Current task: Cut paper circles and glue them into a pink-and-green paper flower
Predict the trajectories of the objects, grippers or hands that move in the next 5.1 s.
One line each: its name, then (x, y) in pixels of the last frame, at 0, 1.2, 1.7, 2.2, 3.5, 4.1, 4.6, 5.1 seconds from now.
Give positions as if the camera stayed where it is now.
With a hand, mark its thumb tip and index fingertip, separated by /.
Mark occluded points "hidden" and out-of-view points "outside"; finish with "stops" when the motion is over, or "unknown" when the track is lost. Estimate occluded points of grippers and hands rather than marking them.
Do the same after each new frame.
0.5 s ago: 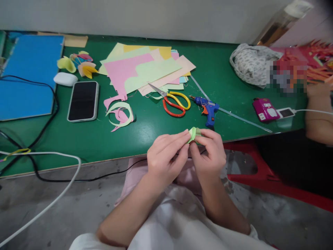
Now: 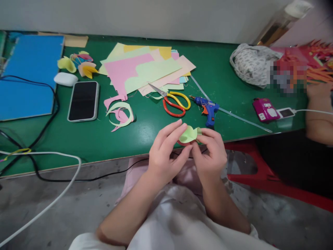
left hand: (188, 146)/(187, 128) (180, 144)/(183, 145) (183, 147)/(187, 148) (184, 147)/(187, 149) (180, 137)/(173, 132) (178, 136)/(179, 134) (178, 136)/(180, 134) (182, 139)/(186, 139)
right hand: (193, 140)/(193, 139) (196, 146)/(197, 142) (197, 151)/(208, 147) (194, 152)/(200, 148) (203, 134)/(200, 129) (194, 140)/(191, 131) (190, 141)/(187, 132) (189, 140)/(188, 129)

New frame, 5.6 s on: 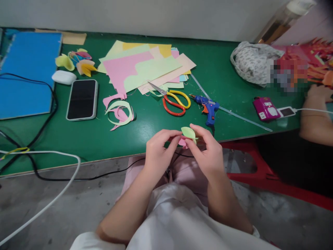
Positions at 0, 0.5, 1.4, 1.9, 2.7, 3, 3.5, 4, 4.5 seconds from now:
left hand: (180, 136)/(183, 136) (182, 139)/(184, 131) (183, 139)/(185, 139) (185, 148)/(190, 138) (184, 144)/(188, 138) (184, 142)/(186, 140) stops
right hand: (188, 140)/(189, 126) (193, 137)/(189, 128) (189, 139)/(185, 137) (191, 137)/(187, 137) (193, 137)/(186, 136) (195, 137)/(187, 134) (190, 139)/(185, 136) (192, 138)/(184, 137) (192, 140)/(183, 138)

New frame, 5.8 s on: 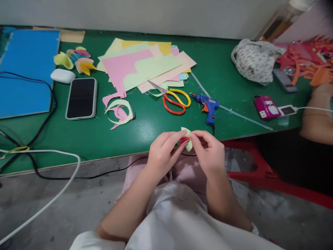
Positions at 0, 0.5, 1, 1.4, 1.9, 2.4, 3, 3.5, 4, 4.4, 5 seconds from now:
pink-and-green paper flower: (186, 138) (186, 136) (185, 136) (186, 135) (188, 133) (181, 130) (154, 125) (154, 125) (156, 124) stops
left hand: (185, 144)/(187, 134) (176, 137)/(179, 133) (176, 136)/(178, 133) (175, 135)/(175, 131) (187, 140)/(188, 137) (179, 138)/(183, 135) (150, 126)/(151, 125) (144, 127)/(144, 124) (152, 124)/(154, 122) (152, 125)/(154, 124) (154, 128)/(155, 125)
right hand: (192, 136)/(188, 135) (195, 134)/(190, 133) (193, 135)/(188, 134) (195, 134)/(190, 133) (196, 131)/(192, 131) (187, 129)/(183, 129) (169, 121)/(166, 118) (169, 123)/(164, 122) (168, 123)/(163, 123) (167, 123)/(163, 124) (163, 126)/(159, 127)

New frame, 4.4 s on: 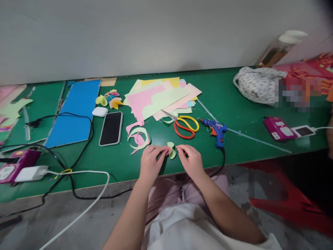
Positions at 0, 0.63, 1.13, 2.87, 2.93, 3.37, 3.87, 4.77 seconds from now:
red-and-yellow scissors: (181, 122) (181, 122) (181, 122) (181, 122) (181, 122) (177, 123) (200, 107) (179, 112)
left hand: (166, 150)/(168, 149) (167, 153)/(169, 150) (170, 151)/(171, 148) (153, 122)/(153, 119) (151, 124)/(154, 122) (162, 121)/(169, 120) (157, 107)/(159, 107) (144, 107)/(149, 95)

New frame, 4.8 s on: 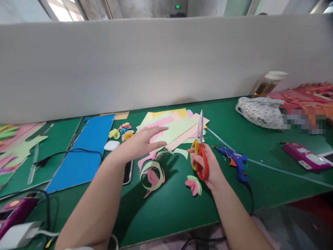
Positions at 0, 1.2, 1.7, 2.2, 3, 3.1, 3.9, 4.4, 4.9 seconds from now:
red-and-yellow scissors: (200, 146) (208, 144) (215, 144) (218, 144) (203, 151) (204, 151) (202, 154) (196, 165) (195, 166)
small light green paper scrap: (181, 152) (181, 152) (181, 152) (183, 153) (192, 156) (193, 154) (176, 122) (168, 112) (169, 114)
left hand: (164, 142)/(167, 130) (171, 139)/(172, 137) (177, 153)/(178, 151) (175, 149)/(178, 151) (191, 151)/(195, 148) (191, 146)/(195, 141) (180, 124)/(174, 128) (171, 112)/(165, 119) (172, 115)/(166, 122)
right hand: (191, 152)/(197, 146) (200, 150)/(201, 146) (214, 149)/(207, 143) (217, 147)/(210, 145) (194, 160)/(202, 149) (195, 159)/(202, 149) (188, 160)/(199, 150) (184, 167)/(188, 151) (184, 168)/(186, 155)

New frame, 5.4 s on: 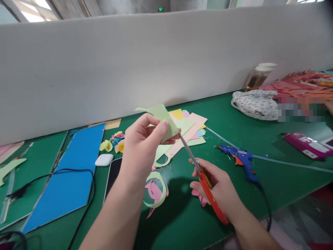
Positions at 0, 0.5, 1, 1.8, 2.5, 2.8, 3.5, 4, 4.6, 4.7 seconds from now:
small light green paper scrap: (163, 121) (163, 121) (163, 121) (163, 122) (167, 124) (167, 124) (169, 125) stops
left hand: (169, 120)/(163, 129) (169, 122)/(163, 131) (170, 122)/(163, 131) (170, 123)/(163, 131) (174, 124)/(166, 133) (174, 124)/(166, 133) (175, 126)/(168, 135) stops
right hand: (189, 181)/(188, 164) (189, 182)/(187, 164) (187, 183)/(188, 164) (187, 188)/(186, 163) (188, 184)/(186, 164) (187, 188)/(186, 163) (189, 190)/(185, 165) (190, 190)/(185, 165) (189, 186)/(185, 165) (189, 186)/(185, 165)

